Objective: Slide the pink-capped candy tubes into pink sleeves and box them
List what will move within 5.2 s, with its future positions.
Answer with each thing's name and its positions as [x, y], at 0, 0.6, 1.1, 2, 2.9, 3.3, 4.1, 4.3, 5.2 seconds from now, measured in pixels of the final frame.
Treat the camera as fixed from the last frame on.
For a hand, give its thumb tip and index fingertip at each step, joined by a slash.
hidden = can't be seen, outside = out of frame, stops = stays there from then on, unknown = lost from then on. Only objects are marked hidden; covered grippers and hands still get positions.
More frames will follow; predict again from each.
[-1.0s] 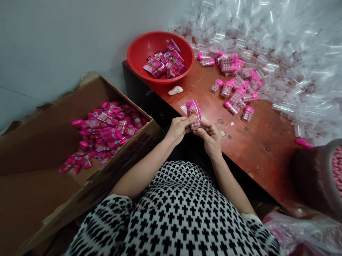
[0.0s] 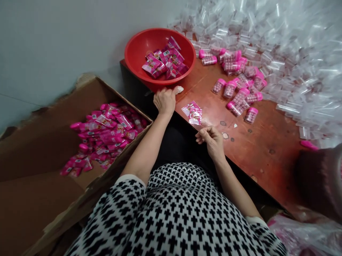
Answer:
pink-capped candy tube: [251, 114] [251, 114] [251, 114] [251, 114] [204, 132] [203, 131] [195, 125] [138, 114] hidden
pink printed sleeve: hidden hidden [198, 121] [194, 123] [195, 118] [200, 113] [193, 119] [137, 113] hidden
left hand: [177, 88]/[175, 93] [196, 119]/[197, 118] [198, 118]/[199, 120] [193, 117]/[192, 121] [198, 116]/[197, 120] [206, 121]/[202, 122] [196, 128]/[196, 131] [138, 120]/[158, 116] [206, 122]/[202, 112]
right hand: [201, 130]/[201, 134] [206, 130]/[205, 134] [202, 117]/[208, 110] [249, 112]/[256, 114] [207, 131]/[204, 130] [206, 131]/[204, 129] [201, 129]/[203, 129] [202, 127]/[202, 128] [212, 114]/[215, 111]

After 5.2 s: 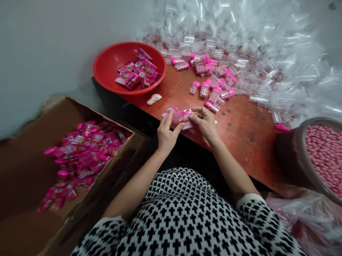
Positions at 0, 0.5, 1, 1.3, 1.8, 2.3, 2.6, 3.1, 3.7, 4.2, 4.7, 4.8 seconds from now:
pink-capped candy tube: [212, 107] [211, 105] [211, 103] [188, 130] [187, 130] [186, 130] [185, 129] [184, 129] [186, 129] [184, 129] stops
pink printed sleeve: [183, 119] [181, 123] [175, 121] [172, 120] [175, 119] [177, 114] [178, 113] [174, 114] [179, 113] [176, 114] [174, 117] [173, 118]
left hand: [185, 123]/[180, 114] [183, 124]/[180, 127] [172, 117]/[172, 119] [169, 116]/[170, 118] [173, 115]/[176, 120] [181, 120]/[180, 121] [184, 120]/[182, 128] [181, 118]/[179, 128] [184, 121]/[184, 130] [180, 121]/[182, 127] stops

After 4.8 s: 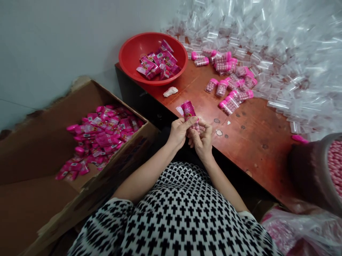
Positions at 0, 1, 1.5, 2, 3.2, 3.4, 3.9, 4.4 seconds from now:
pink-capped candy tube: [194, 124] [203, 124] [199, 126] [196, 127] [194, 128] stops
pink printed sleeve: [189, 112] [206, 109] [199, 113] [196, 114] [196, 113] [197, 114] [196, 113] [194, 116]
left hand: [197, 117]/[196, 125] [194, 121]/[196, 117] [194, 124]/[196, 123] [189, 124]/[191, 126] [188, 126]/[191, 125] [189, 126]/[192, 124] [187, 125]/[190, 126] [188, 131]/[189, 134]
right hand: [193, 129]/[198, 125] [204, 126]/[199, 125] [202, 128]/[197, 132] [199, 131]/[194, 134] stops

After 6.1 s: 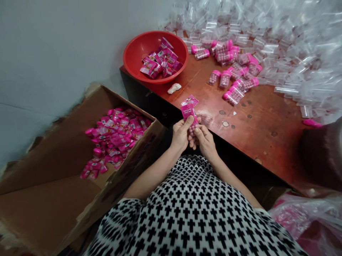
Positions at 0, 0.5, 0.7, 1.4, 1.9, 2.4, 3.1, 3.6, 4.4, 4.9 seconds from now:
pink printed sleeve: [189, 114] [190, 113] [191, 114] [191, 114] [187, 118] [185, 120] hidden hidden hidden hidden
pink printed sleeve: [190, 102] [190, 102] [190, 102] [190, 102] [190, 102] [190, 102] [190, 102] [194, 100] [206, 104] [208, 110]
left hand: [192, 115]/[198, 121] [191, 115]/[200, 119] [192, 115]/[200, 119] [191, 118]/[194, 128] [187, 116]/[193, 125] [189, 124]/[190, 129] [175, 86]/[172, 85] [191, 101]/[190, 96] [201, 110]/[200, 104] [208, 112]/[206, 115]
right hand: [197, 128]/[194, 128] [199, 126]/[200, 125] [197, 128]/[201, 127] [198, 125]/[201, 125] [198, 127]/[199, 125] [193, 127]/[197, 127] [193, 127]/[193, 129] [207, 126]/[204, 128] [206, 104]/[209, 99] [213, 101]/[216, 97]

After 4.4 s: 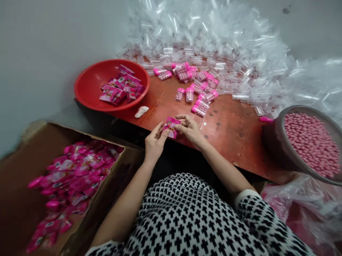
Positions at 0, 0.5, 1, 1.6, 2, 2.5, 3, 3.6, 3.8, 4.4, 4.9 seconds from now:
pink-capped candy tube: [212, 95] [212, 95] [198, 113] [176, 142] [176, 141] [176, 140] [174, 140] [173, 142] [172, 143] [172, 143] [168, 142]
pink printed sleeve: [172, 127] [176, 131] [164, 132] [160, 130] [162, 129] [165, 127] [166, 128] [165, 131] [162, 131] [163, 134] [155, 137]
left hand: [171, 131]/[169, 125] [178, 132]/[178, 133] [166, 129]/[165, 132] [161, 126]/[165, 131] [166, 127]/[170, 132] [172, 130]/[173, 138] [177, 134]/[176, 141] [176, 137]/[175, 143] [170, 138]/[174, 144] [171, 138]/[172, 145] [167, 138]/[170, 142]
right hand: [174, 125]/[177, 119] [182, 120]/[184, 115] unknown

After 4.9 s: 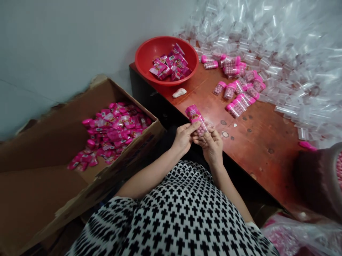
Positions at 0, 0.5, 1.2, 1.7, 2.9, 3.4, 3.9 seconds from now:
pink-capped candy tube: [199, 126] [182, 129] [175, 130] [182, 132] hidden hidden hidden
pink printed sleeve: [194, 116] [172, 118] [168, 120] [179, 126] hidden hidden hidden
stack of pink sleeves: hidden hidden hidden hidden [159, 72] [157, 70] [201, 96]
left hand: [201, 122]/[199, 127] [178, 124]/[184, 131] [172, 126]/[180, 129] [188, 134]/[190, 137] [159, 71]/[155, 67] [160, 70]/[153, 62] [201, 99]/[196, 98]
right hand: [205, 132]/[205, 130] [185, 135]/[190, 133] [177, 138]/[184, 137] [186, 138]/[192, 139] [209, 125]/[209, 128] [208, 125]/[209, 129] [209, 95]/[211, 93]

